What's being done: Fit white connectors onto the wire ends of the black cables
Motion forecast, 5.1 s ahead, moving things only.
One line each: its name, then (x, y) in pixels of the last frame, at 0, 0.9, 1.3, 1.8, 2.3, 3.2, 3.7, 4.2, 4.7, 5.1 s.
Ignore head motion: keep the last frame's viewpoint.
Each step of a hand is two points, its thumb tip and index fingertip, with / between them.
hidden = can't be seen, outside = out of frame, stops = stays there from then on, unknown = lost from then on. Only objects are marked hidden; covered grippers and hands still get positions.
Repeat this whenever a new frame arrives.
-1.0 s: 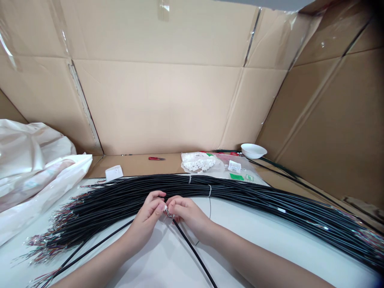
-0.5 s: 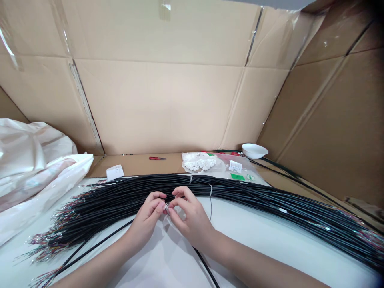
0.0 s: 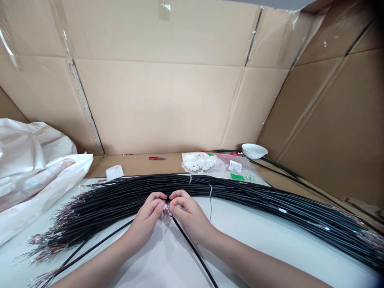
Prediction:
black cable with colored wire ends: (196, 252) (195, 251) (197, 253) (203, 260) (202, 259) (198, 249) (201, 246) (202, 249) stops
left hand: (164, 201)/(167, 216) (163, 200)/(165, 216) (164, 201)/(166, 217) (165, 203)/(169, 218) (167, 207)/(166, 223) (164, 203)/(168, 214) (165, 213)/(170, 219) stops
right hand: (171, 207)/(171, 215) (171, 205)/(170, 213) (172, 206)/(170, 214) (172, 208)/(171, 215) (171, 208)/(170, 216) (174, 200)/(178, 194) (174, 199)/(176, 201) (174, 199)/(175, 200) (177, 204)/(172, 207) (173, 208)/(171, 212)

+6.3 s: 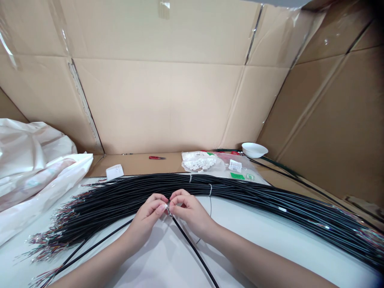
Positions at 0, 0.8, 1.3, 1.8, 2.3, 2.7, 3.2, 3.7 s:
black cable with colored wire ends: (196, 250) (196, 252) (197, 252) (196, 251) (197, 251) (198, 251) (200, 252) (202, 256)

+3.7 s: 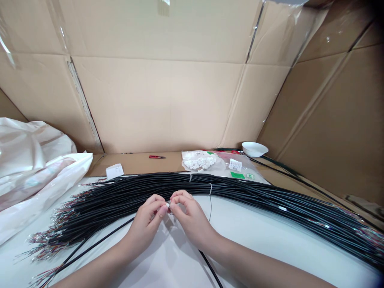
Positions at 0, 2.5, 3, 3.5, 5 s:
black cable with colored wire ends: (202, 255) (189, 228) (190, 230) (175, 205) (224, 184)
small white connector: (167, 206) (170, 205) (169, 205) hidden (135, 183)
right hand: (172, 203)/(172, 213) (171, 204)/(171, 206) (171, 205)/(171, 205) (171, 204)/(170, 201) (265, 189)/(262, 181)

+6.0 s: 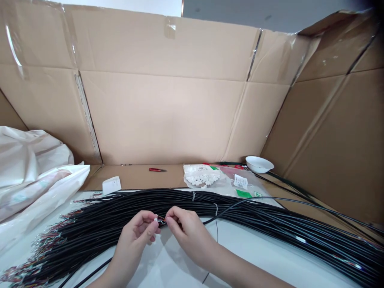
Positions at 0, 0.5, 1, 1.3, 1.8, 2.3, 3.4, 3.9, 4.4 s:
small white connector: (156, 219) (157, 221) (159, 228) (157, 227) (157, 224) (162, 232) (163, 235) (162, 232) (162, 231)
left hand: (158, 220)/(158, 221) (158, 217)/(160, 235) (163, 228)/(164, 239) (162, 228)/(164, 233) (161, 224)/(161, 218) (165, 235)/(157, 229) (166, 240)/(161, 234) (165, 235)/(163, 229) (166, 233)/(164, 226)
right hand: (170, 217)/(167, 227) (171, 225)/(160, 226) (169, 225)/(165, 233) (168, 223)/(167, 230) (169, 223)/(167, 230) (173, 227)/(171, 235) (173, 230)/(171, 237) (172, 227)/(171, 233) (172, 225)/(172, 234)

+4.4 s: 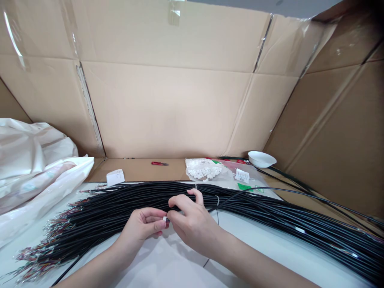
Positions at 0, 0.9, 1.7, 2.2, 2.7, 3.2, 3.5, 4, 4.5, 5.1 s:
small white connector: (165, 219) (167, 225) (168, 229) (163, 218) (163, 217) (164, 218) (164, 218) (164, 217) (164, 218) (165, 222)
left hand: (169, 221)/(167, 215) (170, 228)/(156, 223) (171, 228)/(158, 230) (166, 219)/(166, 207) (165, 218)/(163, 210) (166, 220)/(166, 210) (167, 220)/(167, 207) (167, 220)/(166, 209) (167, 220)/(166, 212) (169, 224)/(170, 215)
right hand: (175, 214)/(174, 222) (174, 222)/(174, 228) (173, 220)/(168, 218) (172, 211)/(169, 209) (175, 211)/(169, 207) (177, 212)/(169, 208) (176, 210)/(173, 210) (178, 210)/(170, 212) (178, 211)/(170, 215) (172, 214)/(171, 219)

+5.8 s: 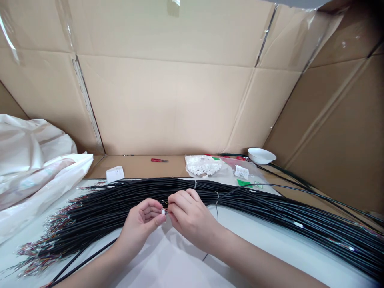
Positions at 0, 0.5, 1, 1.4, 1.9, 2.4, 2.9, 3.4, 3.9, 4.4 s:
small white connector: (163, 212) (163, 214) (163, 214) (164, 215) (164, 214) (165, 219) (168, 222) (168, 222) (165, 216) (166, 218)
left hand: (166, 215)/(162, 210) (167, 216)/(163, 213) (167, 217)/(163, 212) (166, 217)/(163, 214) (166, 217)/(164, 214) (167, 221)/(165, 219) (168, 224)/(163, 220) (168, 224)/(164, 220) (167, 218)/(165, 216) (167, 221)/(167, 218)

